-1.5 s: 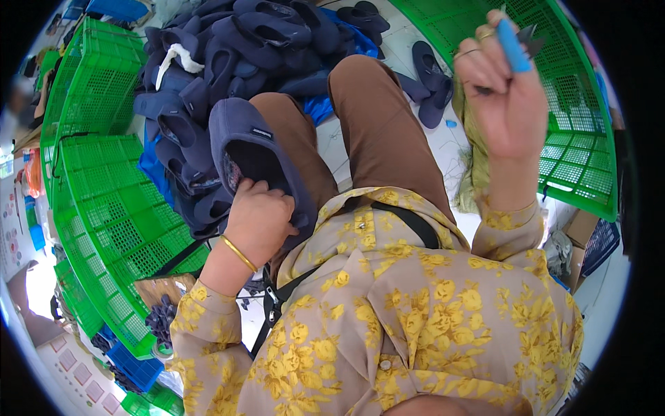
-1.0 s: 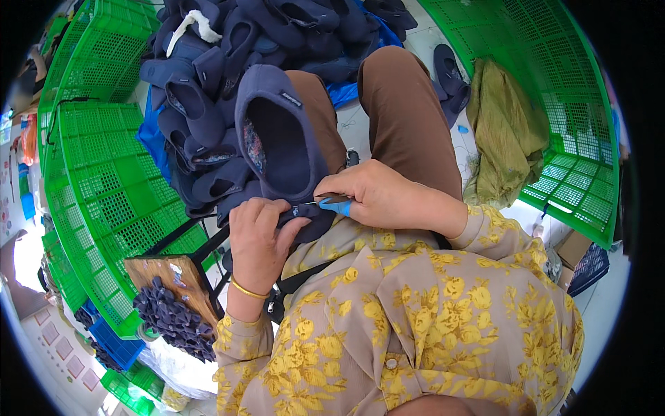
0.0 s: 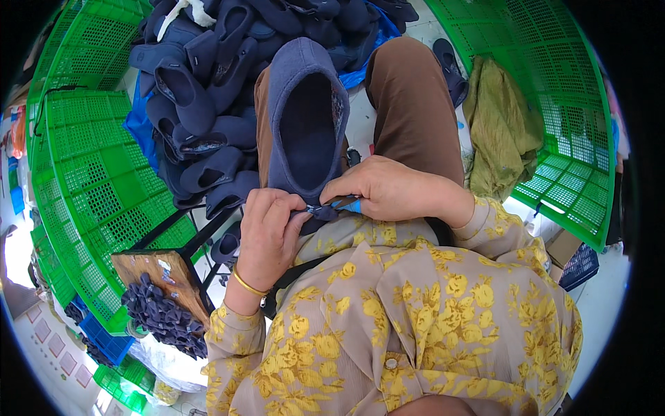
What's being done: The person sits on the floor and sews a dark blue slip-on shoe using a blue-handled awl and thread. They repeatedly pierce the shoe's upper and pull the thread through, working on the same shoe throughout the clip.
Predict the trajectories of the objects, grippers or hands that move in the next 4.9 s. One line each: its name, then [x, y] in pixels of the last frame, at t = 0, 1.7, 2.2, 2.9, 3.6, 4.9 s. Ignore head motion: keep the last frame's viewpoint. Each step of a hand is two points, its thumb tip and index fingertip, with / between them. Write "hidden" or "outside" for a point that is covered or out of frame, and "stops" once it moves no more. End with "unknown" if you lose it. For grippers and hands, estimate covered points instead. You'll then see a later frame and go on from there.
black thread snips: [347, 192] [347, 191] [348, 181] [343, 199] [357, 189] [331, 177]
sewing needle with thread: hidden hidden hidden hidden [324, 196] [310, 191]
right hand: [354, 203]/[324, 201] [347, 200]/[325, 198] [345, 205]/[327, 196] [323, 219]/[314, 220] [340, 201]/[339, 197] [340, 184]/[316, 182]

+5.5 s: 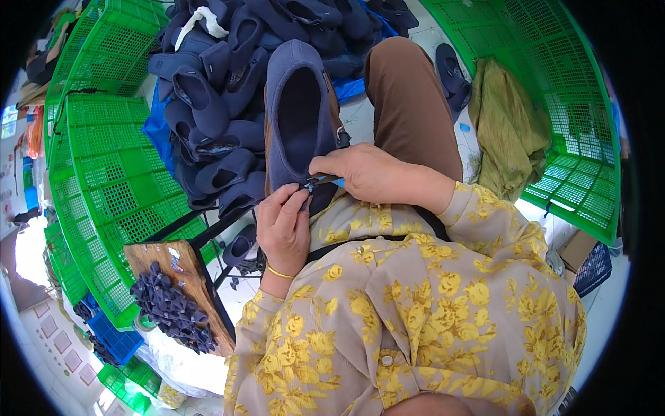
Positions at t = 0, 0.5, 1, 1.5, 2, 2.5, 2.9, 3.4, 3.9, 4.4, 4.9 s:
dark blue slip-on shoe with bow: [299, 127] [296, 125] [303, 122] [313, 118] [311, 120] [307, 122] [301, 121] [309, 120] stops
black thread snips: [326, 173] [317, 170] [312, 175] [319, 171] [312, 170] [313, 152] [310, 171] [315, 134] [321, 130] [319, 126] [340, 150]
sewing needle with thread: hidden hidden hidden hidden hidden [295, 181] [291, 168] [286, 146] [292, 141] [290, 139] [308, 159]
left hand: [303, 202]/[302, 193] [302, 199]/[303, 194] [306, 204]/[310, 193] [310, 206]/[313, 196] [310, 207]/[315, 195] [307, 206]/[310, 193] [305, 206]/[309, 194] [312, 200]/[312, 185] [309, 197]/[310, 190] [314, 200]/[316, 186] [316, 206]/[318, 186]
right hand: [337, 179]/[321, 174] [323, 178]/[315, 162] [318, 182]/[296, 168] [327, 177]/[312, 174] [327, 181]/[307, 173] [309, 164]/[299, 158] [303, 176]/[298, 174] [292, 151]/[295, 150] [298, 149]/[301, 148] [297, 146]/[299, 144] [317, 166]/[318, 162]

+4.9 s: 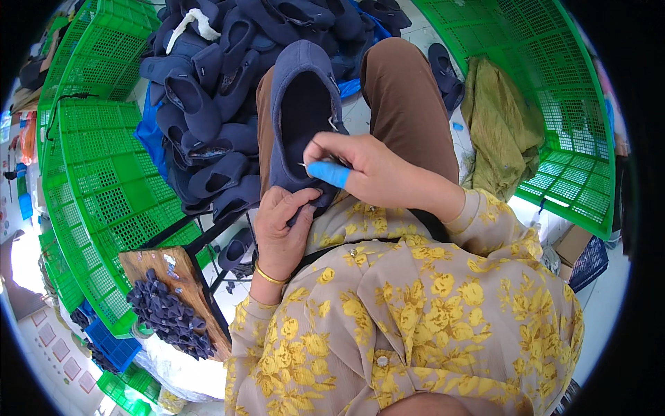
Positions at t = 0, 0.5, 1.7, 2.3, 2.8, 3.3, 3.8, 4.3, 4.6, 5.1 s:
dark blue slip-on shoe with bow: [303, 127] [300, 125] [305, 125] [309, 136] [325, 131] stops
black thread snips: [335, 154] [333, 180] [331, 139] [374, 33] [529, 28] [354, 181] [359, 186] [356, 184] [359, 184] [361, 178]
sewing needle with thread: [302, 164] hidden hidden hidden hidden hidden hidden [333, 189] hidden hidden
left hand: [311, 210]/[313, 191] [315, 211]/[300, 168] [314, 209]/[314, 197] [312, 205]/[309, 201] [313, 203]/[312, 200] [314, 198]/[311, 190] [311, 199]/[311, 194] [314, 197]/[317, 191] [311, 199]/[313, 192] [312, 200]/[312, 195]
right hand: [312, 171]/[313, 166] [318, 198]/[310, 185] [302, 160]/[310, 155] [321, 65]/[302, 62] [476, 19]/[464, 2] [341, 195]/[338, 187] [355, 199]/[342, 192] [345, 199]/[341, 189] [350, 203]/[338, 192] [350, 204]/[347, 203]

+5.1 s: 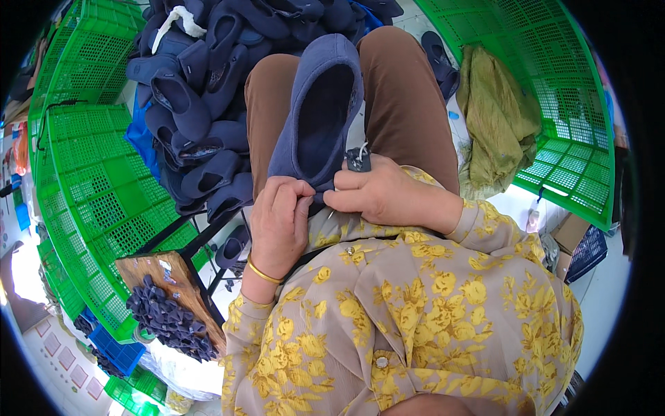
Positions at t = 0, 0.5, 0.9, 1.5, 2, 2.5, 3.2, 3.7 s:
black thread snips: [357, 175] [356, 169] [337, 182] [349, 165] [358, 164] [359, 184] [353, 181] [343, 188]
left hand: [307, 198]/[307, 194] [303, 199]/[302, 197] [303, 195]/[302, 191] [311, 197]/[310, 188] [310, 199]/[308, 193] [313, 214]/[310, 204] stops
right hand: [346, 202]/[343, 201] [344, 191]/[336, 188] [328, 193]/[319, 181] [335, 188]/[329, 186] [341, 191]/[338, 187] [354, 205]/[340, 204] [353, 203]/[357, 188] [346, 208]/[354, 193]

